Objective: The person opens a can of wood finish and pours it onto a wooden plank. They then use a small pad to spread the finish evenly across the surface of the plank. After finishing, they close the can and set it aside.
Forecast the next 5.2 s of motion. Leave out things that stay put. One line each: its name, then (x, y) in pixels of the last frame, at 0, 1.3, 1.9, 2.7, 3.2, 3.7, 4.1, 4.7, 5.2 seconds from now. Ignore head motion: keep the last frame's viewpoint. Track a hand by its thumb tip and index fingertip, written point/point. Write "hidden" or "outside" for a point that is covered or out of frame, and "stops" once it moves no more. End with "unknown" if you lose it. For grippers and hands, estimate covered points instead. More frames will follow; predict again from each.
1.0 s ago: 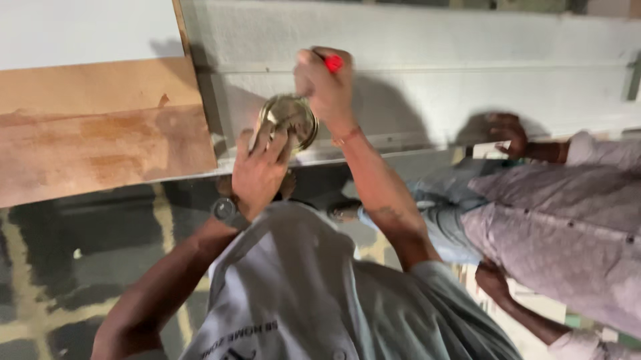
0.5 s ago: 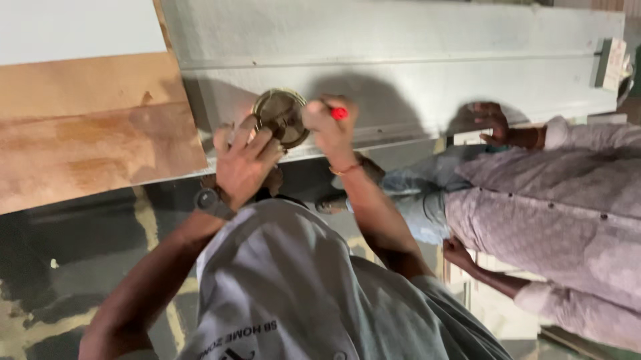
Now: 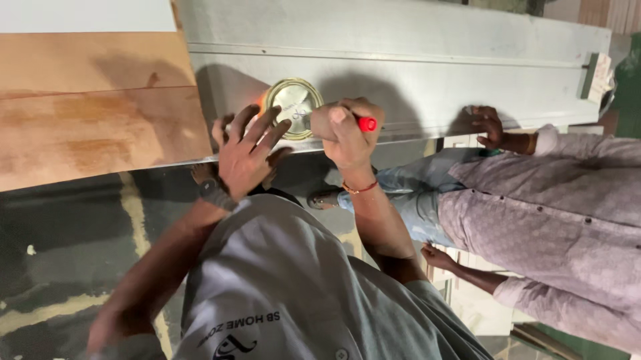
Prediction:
orange can of wood finish with gold lid: (291, 109) (272, 100) (465, 123) (558, 175) (558, 175) hidden hidden hidden hidden
black marker with red cap: (364, 123) (320, 67) (382, 221) (391, 171) (398, 133) (360, 114) (348, 126) (335, 225) (285, 169)
left hand: (288, 151)/(282, 126) (293, 138)/(250, 84) (366, 103)/(368, 71) (376, 126)/(385, 107) (325, 134)/(326, 122) (262, 140)/(258, 128) (290, 130)/(289, 121) (284, 135)/(283, 128) (269, 152)/(265, 143)
right hand: (334, 121)/(337, 118) (300, 52)/(313, 75) (382, 207)/(373, 216) outside (410, 147)/(417, 138) (366, 109)/(370, 101) (356, 125)/(363, 97) (354, 229)/(364, 221) (276, 160)/(262, 123)

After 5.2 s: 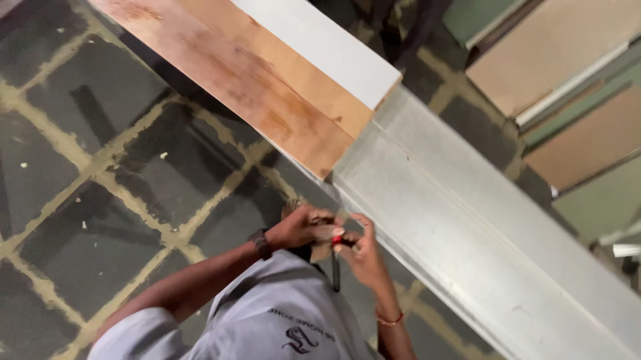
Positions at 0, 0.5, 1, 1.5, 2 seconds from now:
black marker with red cap: (337, 257) (198, 264) hidden hidden hidden
left hand: (339, 233)/(342, 226) (206, 261)/(193, 259) (175, 281)/(167, 284) (170, 265)/(171, 270) (116, 273)/(124, 276)
right hand: (337, 246)/(352, 215) (332, 243)/(338, 228) (308, 267)/(315, 273) (269, 232)/(277, 234) (227, 197)/(235, 196)

